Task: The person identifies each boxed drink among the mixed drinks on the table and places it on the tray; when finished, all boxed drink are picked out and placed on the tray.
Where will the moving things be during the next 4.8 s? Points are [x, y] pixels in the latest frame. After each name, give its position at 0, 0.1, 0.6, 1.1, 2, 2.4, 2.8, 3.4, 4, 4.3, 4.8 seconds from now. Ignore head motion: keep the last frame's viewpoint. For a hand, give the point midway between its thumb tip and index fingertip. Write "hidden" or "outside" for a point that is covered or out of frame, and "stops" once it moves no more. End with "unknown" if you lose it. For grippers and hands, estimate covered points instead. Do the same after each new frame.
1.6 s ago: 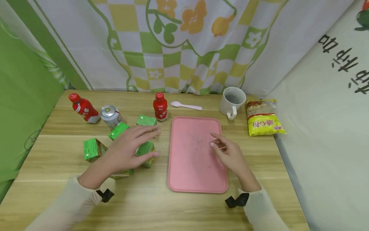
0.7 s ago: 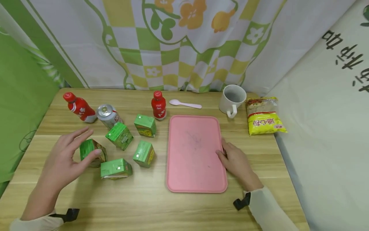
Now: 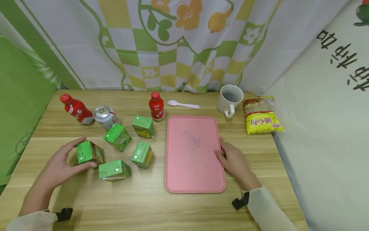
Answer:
green and brown drink carton: [91, 153] [90, 153] [91, 153] [101, 131] [165, 117] [175, 117] [178, 120] stops
left hand: [94, 149] [96, 148] [99, 147] [110, 126] [174, 117] [182, 117] [184, 120] [191, 110] [130, 144] [123, 163] [123, 167]

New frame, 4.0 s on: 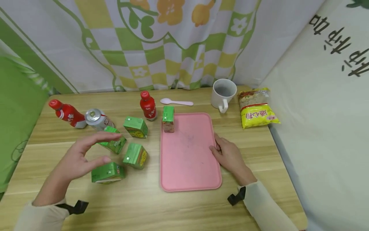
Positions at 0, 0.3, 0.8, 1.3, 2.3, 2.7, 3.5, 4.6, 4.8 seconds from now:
light green drink carton: [108, 173] [108, 173] [107, 172] [109, 171] [132, 130] [166, 118] [186, 112] [188, 114] [187, 116]
left hand: [119, 147] [115, 165] [116, 169] [118, 168] [145, 130] [176, 114] [197, 110] [195, 112] [193, 116]

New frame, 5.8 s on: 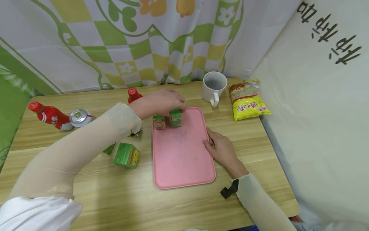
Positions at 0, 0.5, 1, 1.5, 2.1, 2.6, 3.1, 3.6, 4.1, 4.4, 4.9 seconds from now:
bright green drink carton: [109, 149] [109, 149] [109, 149] [109, 149] [96, 139] [95, 140] [97, 140] [92, 140] [89, 134] [97, 123] [141, 87]
left hand: [178, 113] [178, 105] [137, 108] [99, 119] [104, 129] [103, 129] [103, 132] [99, 131] [99, 128] [110, 118] [154, 83]

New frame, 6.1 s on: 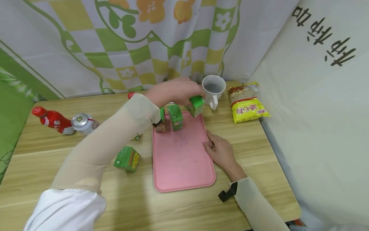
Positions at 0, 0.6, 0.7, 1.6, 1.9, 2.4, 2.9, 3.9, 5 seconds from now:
bright green drink carton: [195, 106] [197, 116] [197, 116] [196, 117] [194, 114] stops
green and yellow drink carton: [137, 137] [137, 137] [137, 137] [137, 137] [137, 137] [137, 137] [137, 137] [120, 128] [129, 124]
left hand: [198, 105] [197, 110] [198, 110] [196, 111] [202, 110] [160, 98] [125, 119] [134, 127] [141, 126]

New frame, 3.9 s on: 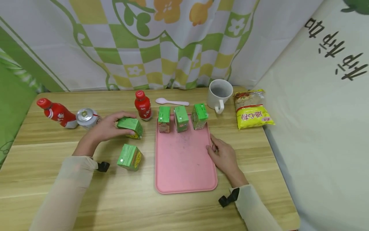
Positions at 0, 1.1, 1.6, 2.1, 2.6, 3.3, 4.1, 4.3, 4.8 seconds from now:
green and yellow drink carton: [130, 128] [141, 123] [162, 137] [167, 145] [165, 145] [163, 142] stops
left hand: [139, 125] [148, 126] [165, 138] [168, 144] [168, 139] [166, 140] [135, 136] [139, 142] [135, 146]

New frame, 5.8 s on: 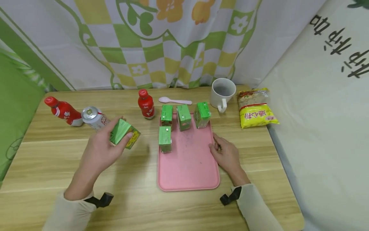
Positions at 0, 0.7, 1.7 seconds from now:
green and yellow drink carton: [125, 133] [179, 122] [188, 138]
left hand: [132, 127] [188, 123] [188, 138]

